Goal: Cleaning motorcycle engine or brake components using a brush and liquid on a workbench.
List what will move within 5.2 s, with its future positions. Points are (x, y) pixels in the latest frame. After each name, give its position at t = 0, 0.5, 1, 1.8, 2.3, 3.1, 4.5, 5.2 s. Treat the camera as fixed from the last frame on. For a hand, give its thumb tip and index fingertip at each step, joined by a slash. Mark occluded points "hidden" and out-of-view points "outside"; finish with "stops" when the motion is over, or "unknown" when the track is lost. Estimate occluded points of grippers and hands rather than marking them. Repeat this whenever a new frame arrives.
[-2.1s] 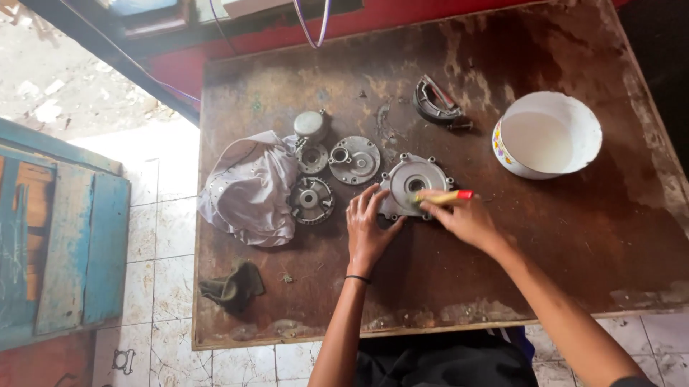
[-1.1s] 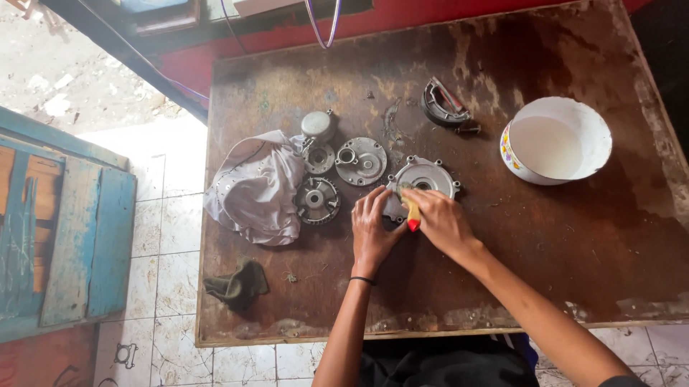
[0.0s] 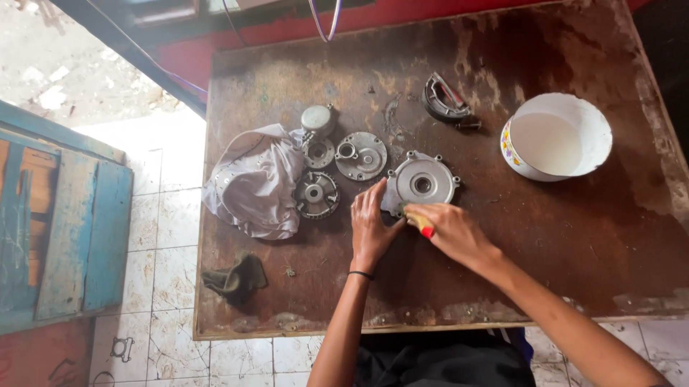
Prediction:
wooden paintbrush with red tip: (417, 220) (418, 210) (419, 204) (425, 178) (425, 180) (437, 199) (419, 185) (423, 207)
right hand: (417, 220)/(407, 206) (412, 218)/(409, 206) (412, 210)/(409, 198) (416, 184)/(415, 171) (417, 184)/(416, 169) (421, 205)/(420, 193) (413, 187)/(411, 175) (415, 215)/(410, 203)

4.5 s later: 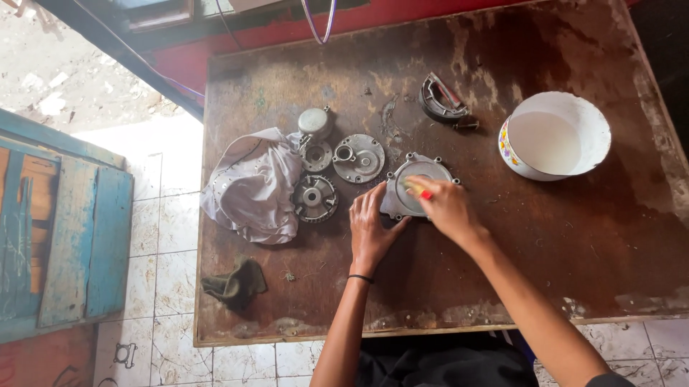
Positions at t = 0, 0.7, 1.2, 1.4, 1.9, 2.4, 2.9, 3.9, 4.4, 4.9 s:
wooden paintbrush with red tip: (417, 189) (421, 211) (432, 195) (436, 174) (433, 175) (434, 173) (430, 183) (432, 179) (404, 208) (404, 201)
right hand: (410, 191)/(409, 179) (413, 220)/(408, 208) (422, 208)/(419, 199) (427, 181)/(429, 173) (428, 182)/(428, 177) (426, 178)/(427, 169) (418, 191)/(423, 184) (421, 184)/(422, 173) (401, 207)/(393, 192) (399, 212)/(391, 201)

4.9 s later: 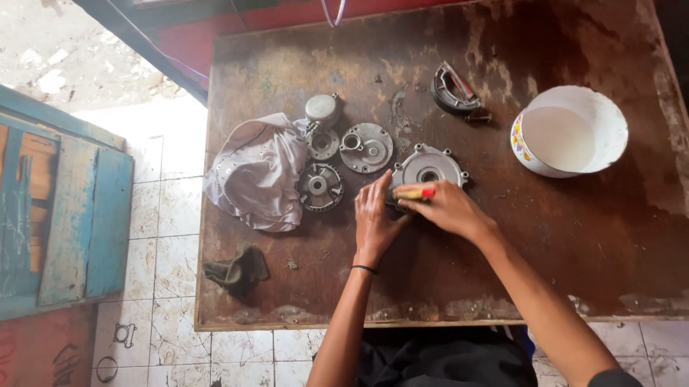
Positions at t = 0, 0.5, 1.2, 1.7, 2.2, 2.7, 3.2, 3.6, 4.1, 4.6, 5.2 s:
wooden paintbrush with red tip: (410, 193) (416, 176) (426, 182) (415, 187) (421, 182) (415, 179) (421, 183) (428, 173) (419, 191) (431, 168) (426, 174)
right hand: (404, 205)/(397, 193) (415, 180)/(413, 167) (419, 181)/(416, 166) (411, 192)/(406, 179) (410, 199)/(404, 189) (406, 192)/(404, 178) (406, 199)/(402, 186) (413, 185)/(414, 173) (411, 206)/(404, 193) (417, 178)/(418, 166) (410, 186)/(411, 175)

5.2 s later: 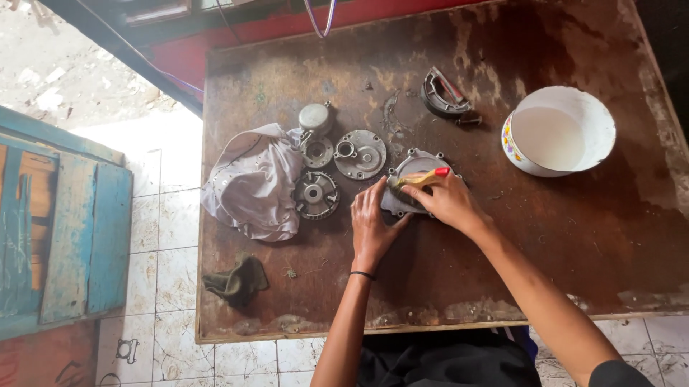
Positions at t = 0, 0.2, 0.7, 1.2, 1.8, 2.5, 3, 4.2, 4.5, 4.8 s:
wooden paintbrush with red tip: (421, 178) (411, 199) (422, 181) (420, 194) (418, 195) (421, 192) (450, 180) (469, 184) (472, 186) (464, 186)
right hand: (405, 191)/(407, 180) (399, 214)/(395, 201) (408, 185)/(409, 172) (407, 209)/(404, 196) (408, 209)/(403, 197) (409, 207)/(404, 195) (433, 185)/(436, 177) (446, 187)/(440, 186) (447, 190)/(442, 189) (442, 191)/(436, 188)

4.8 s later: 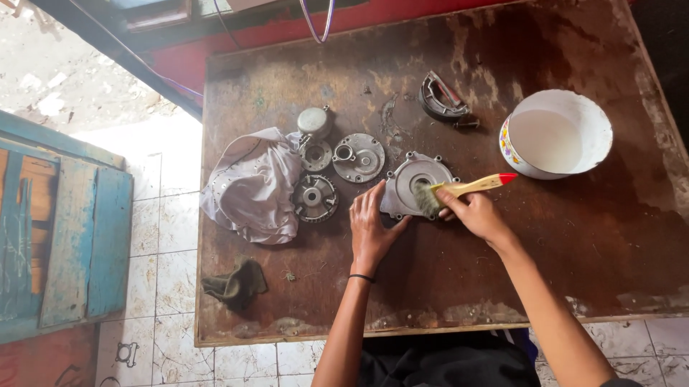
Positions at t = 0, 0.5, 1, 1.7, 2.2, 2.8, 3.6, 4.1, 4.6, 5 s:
wooden paintbrush with red tip: (464, 188) (448, 194) (432, 173) (405, 187) (438, 172) (542, 255) (571, 274) (631, 244) (586, 142) (558, 144)
large silver engine cover: (418, 186) (419, 185) (415, 189) (418, 187) (421, 189) (416, 195) (439, 206) (434, 206) (430, 212) (429, 191)
left hand: (407, 219)/(382, 181) (405, 220)/(383, 180) (410, 222)/(367, 176) (408, 219)/(365, 174) (413, 223)/(370, 175) (399, 228)/(371, 167) (414, 208)/(411, 191) (418, 242)/(428, 229) (424, 251)/(427, 219) (416, 225)/(378, 187)
right hand: (441, 194)/(436, 190) (425, 204)/(424, 198) (413, 184)/(413, 171) (406, 186)/(397, 174) (429, 166)/(428, 155) (506, 255)/(501, 235) (536, 267)/(532, 249) (593, 226)/(587, 213) (574, 142)/(577, 134) (541, 142)/(549, 130)

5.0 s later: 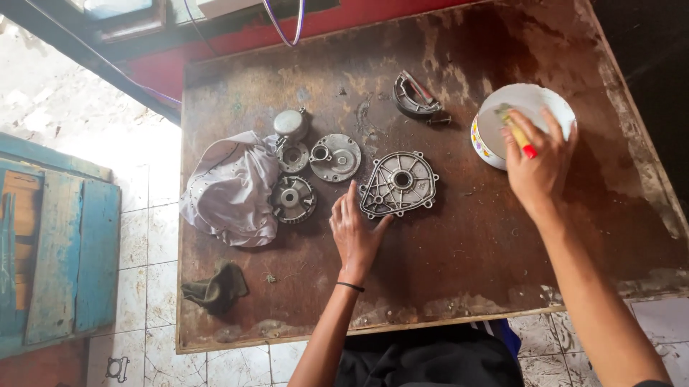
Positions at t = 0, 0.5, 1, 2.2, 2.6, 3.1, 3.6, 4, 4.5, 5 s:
wooden paintbrush with red tip: (517, 131) (399, 201) (377, 210) (388, 214) (386, 203) (398, 169) (389, 194) (384, 213) (392, 206) (427, 176)
left hand: (389, 218)/(349, 182) (383, 221)/(353, 190) (379, 218)/(353, 189) (379, 219)/(356, 191) (384, 221)/(356, 191) (383, 218)/(356, 191) (385, 220)/(358, 192) (384, 223)/(360, 192) (384, 217)/(359, 191) (382, 216)/(368, 200)
right hand: (501, 131)/(507, 118) (406, 196)/(383, 185) (381, 201)/(371, 189) (393, 202)/(379, 192) (386, 205)/(376, 195) (408, 166)/(393, 154) (389, 189)/(382, 173) (382, 203)/(376, 192) (386, 209)/(379, 194) (426, 182)/(419, 168)

